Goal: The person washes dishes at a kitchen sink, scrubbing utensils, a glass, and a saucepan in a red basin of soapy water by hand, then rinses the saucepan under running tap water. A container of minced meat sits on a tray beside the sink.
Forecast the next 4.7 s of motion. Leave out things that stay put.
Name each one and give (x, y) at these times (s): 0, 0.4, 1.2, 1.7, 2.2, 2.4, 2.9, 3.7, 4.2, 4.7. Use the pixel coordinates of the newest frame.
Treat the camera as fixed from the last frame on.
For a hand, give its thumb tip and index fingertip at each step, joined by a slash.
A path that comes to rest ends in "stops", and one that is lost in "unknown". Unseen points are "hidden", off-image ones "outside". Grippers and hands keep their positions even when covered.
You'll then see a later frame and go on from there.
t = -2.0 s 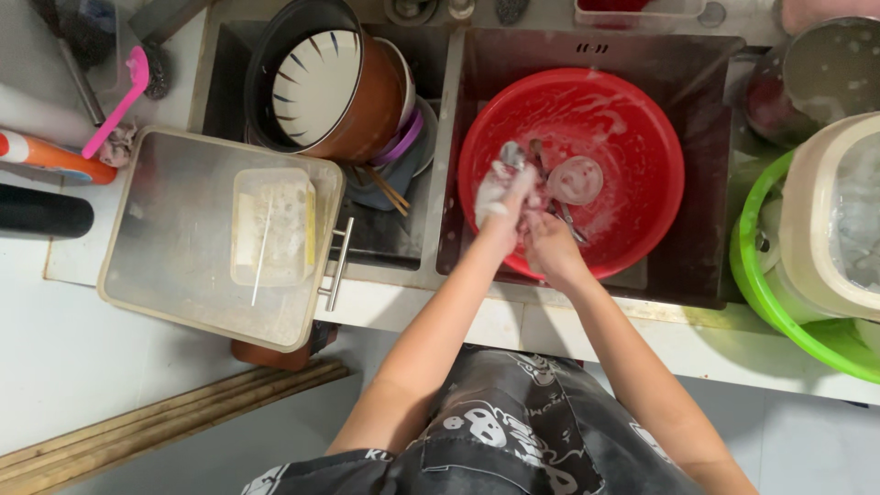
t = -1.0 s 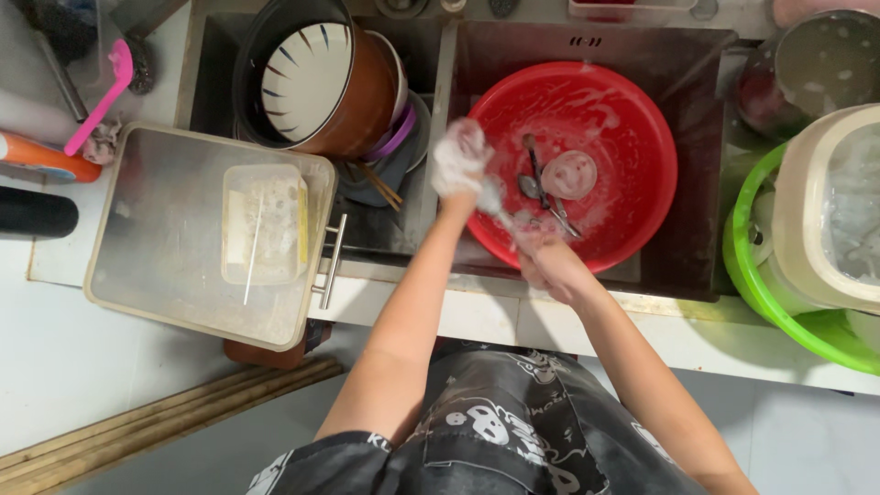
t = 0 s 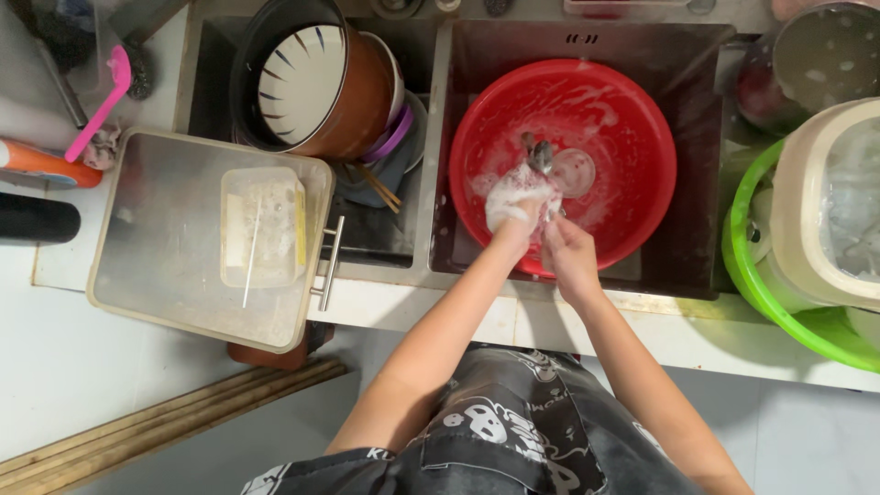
long metal spoon: (545, 176) (569, 179) (596, 173) (570, 217) (551, 220) stops
red mesh scrubber: (531, 193) (547, 179) (500, 184) (251, 211) (271, 224) stops
steel saucepan with long handle: (817, 66) (817, 66) (817, 66) (817, 66) (817, 66) (817, 66) (810, 72) (646, 82) (520, 106) (432, 152)
left hand: (547, 183)/(543, 181) (565, 187)/(560, 168) (513, 186)/(515, 173) (258, 192)/(248, 191) (352, 146)/(336, 134) (609, 94)/(583, 77) (762, 84)/(710, 88) (603, 111)/(576, 94) (489, 139)/(464, 108) (427, 180)/(410, 161)
right hand: (549, 223)/(535, 218) (593, 162)/(575, 167) (665, 149)/(654, 149) (608, 192)/(601, 190) (619, 224)/(614, 216) (617, 229)/(611, 223) (613, 257)/(603, 250) (621, 232)/(608, 227) (617, 172)/(622, 145) (538, 161)/(530, 131)

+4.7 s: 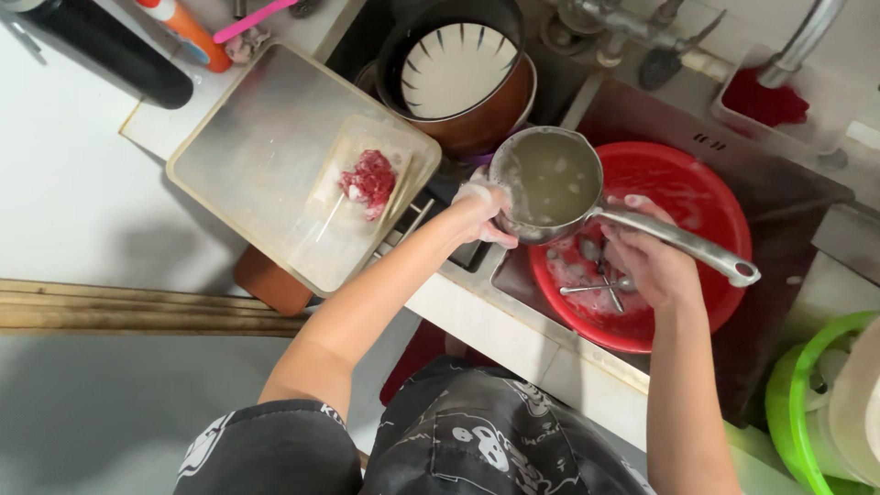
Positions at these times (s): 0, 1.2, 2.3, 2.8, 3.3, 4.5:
red mesh scrubber: (369, 180) (369, 180) (369, 180) (382, 176) (371, 121) (538, 235)
steel saucepan with long handle: (547, 183) (540, 174) (535, 130) (544, 186) (541, 189) (530, 182)
left hand: (508, 203)/(496, 180) (504, 204)/(521, 213) (454, 182)/(471, 179) (391, 195)/(398, 161) (371, 124)/(376, 99) (528, 248)/(541, 218)
right hand: (625, 233)/(630, 203) (597, 80)/(601, 115) (474, 105)/(481, 116) (689, 141)/(673, 174) (679, 206)/(655, 232) (587, 231)/(591, 209)

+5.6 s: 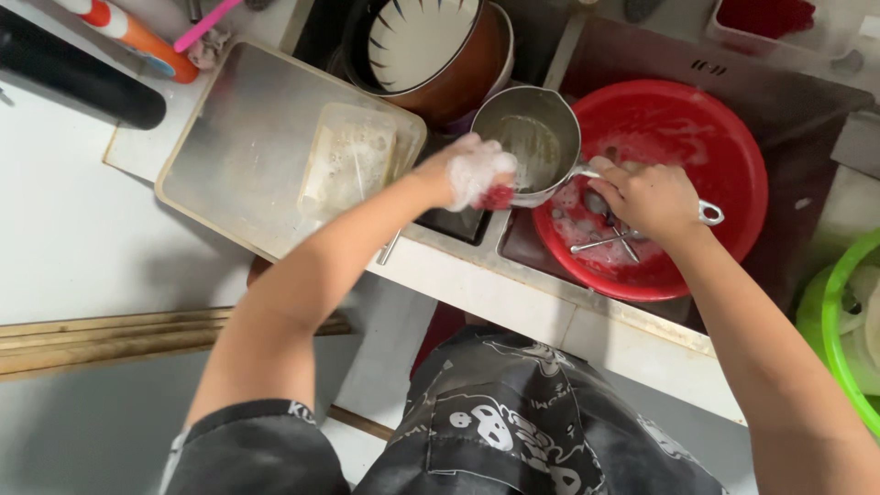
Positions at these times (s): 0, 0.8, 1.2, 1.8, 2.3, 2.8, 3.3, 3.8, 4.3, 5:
red mesh scrubber: (495, 193) (467, 1) (551, 108) (543, 110) (534, 71) (533, 132) (527, 124) (527, 91) (527, 89) (547, 112)
steel saucepan with long handle: (525, 144) (537, 138) (538, 138) (532, 129) (529, 129) (522, 118) (522, 120) (525, 122) (523, 123) (529, 112)
left hand: (486, 190)/(506, 182) (496, 17)/(501, 4) (547, 114)/(552, 80) (567, 106)/(561, 88) (554, 90)/(546, 75) (557, 114)/(541, 88) (547, 128)/(529, 106) (547, 114)/(528, 71) (540, 113)/(522, 61) (561, 101)/(550, 78)
right hand: (595, 183)/(597, 164) (593, 209)/(590, 198) (585, 206)/(572, 197) (576, 200)/(559, 195) (569, 201)/(553, 193) (567, 200)/(553, 196) (565, 201)/(552, 194) (569, 197)/(555, 184) (566, 196)/(557, 182) (568, 190)/(551, 181)

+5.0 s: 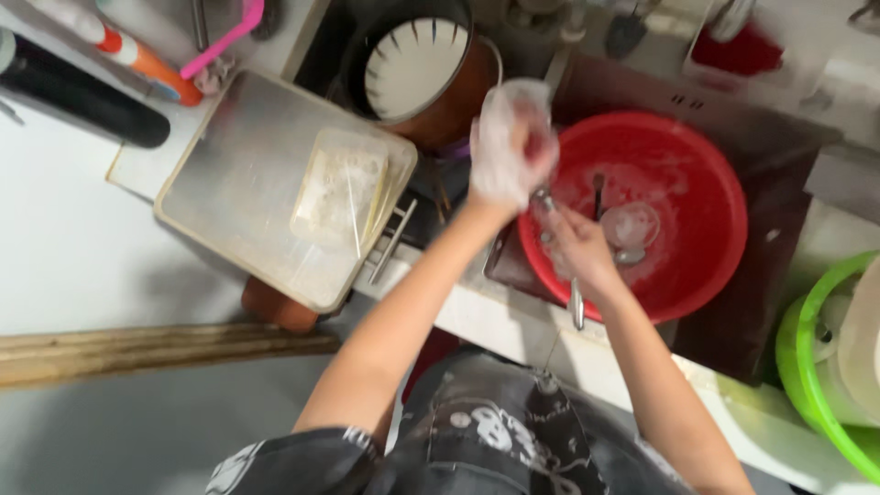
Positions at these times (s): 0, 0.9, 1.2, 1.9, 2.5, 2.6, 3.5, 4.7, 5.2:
red mesh scrubber: (531, 142) (538, 145) (555, 102) (550, 100) (541, 157) (539, 146) (550, 142) (501, 118) (506, 120)
steel saucepan with long handle: (514, 140) (511, 142) (521, 143) (520, 140) (509, 142) (509, 142) (518, 138) (503, 162) (504, 162)
left hand: (544, 131)/(533, 110) (558, 131)/(544, 126) (569, 97)/(556, 95) (561, 108)/(551, 106) (556, 137)/(548, 133) (553, 133)/(549, 132) (556, 118)/(544, 116) (533, 161)/(496, 69) (526, 169)/(501, 77)
right hand: (553, 214)/(537, 206) (550, 223)/(540, 225) (554, 220)/(542, 223) (550, 222)/(542, 228) (548, 222)/(536, 218) (547, 224)/(534, 218) (551, 226)/(542, 213) (547, 233)/(538, 217) (550, 235)/(540, 226)

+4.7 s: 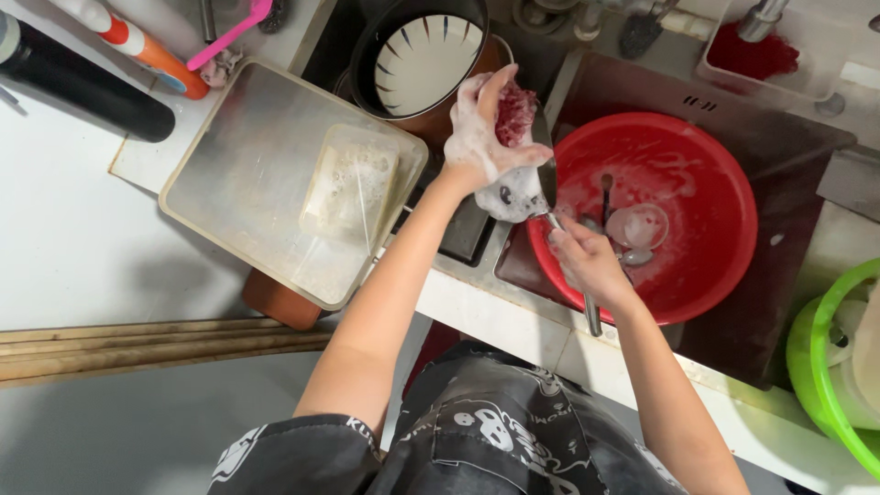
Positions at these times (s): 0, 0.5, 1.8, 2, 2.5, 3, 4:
red mesh scrubber: (514, 115) (520, 118) (488, 117) (471, 134) (493, 133) (473, 156) (500, 118)
steel saucepan with long handle: (514, 161) (515, 160) (512, 175) (524, 173) (542, 168) (530, 159) (545, 152)
left hand: (545, 159)/(510, 66) (538, 168)/(516, 74) (509, 133)/(486, 93) (494, 145)/(474, 115) (514, 130)/(505, 120) (476, 155)/(473, 154) (501, 120)/(500, 115)
right hand: (557, 232)/(547, 216) (560, 235)/(549, 225) (554, 249)/(558, 232) (560, 249)/(565, 227) (562, 234)/(553, 238) (530, 217)/(538, 237) (542, 211)/(544, 226)

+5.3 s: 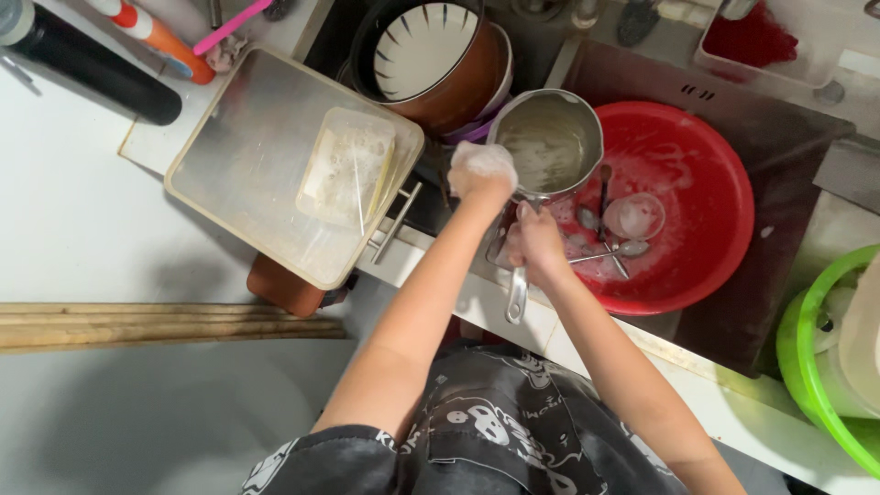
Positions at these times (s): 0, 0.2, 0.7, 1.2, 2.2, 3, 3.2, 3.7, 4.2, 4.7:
red mesh scrubber: (478, 162) (475, 135) (520, 146) (501, 105) (531, 190) (484, 180) (513, 183) (488, 158) (490, 156) (516, 170)
steel saucepan with long handle: (545, 144) (545, 143) (602, 91) (594, 120) (513, 184) (513, 176) (496, 170) (524, 143) (526, 150) (550, 143)
left hand: (500, 137)/(492, 148) (489, 120)/(481, 110) (533, 135)/(535, 129) (519, 91)/(511, 87) (516, 185)/(516, 167) (492, 202)/(490, 190) (523, 208)/(524, 198) (516, 165)/(517, 148) (500, 167)/(496, 166) (533, 165)/(538, 152)
right hand: (522, 203)/(521, 213) (529, 214)/(529, 220) (574, 200)/(581, 205) (578, 223)/(583, 226) (540, 245)/(538, 256) (542, 237)/(560, 247) (539, 233)/(555, 231) (551, 222)/(564, 210) (556, 224)/(567, 214) (565, 220)/(578, 221)

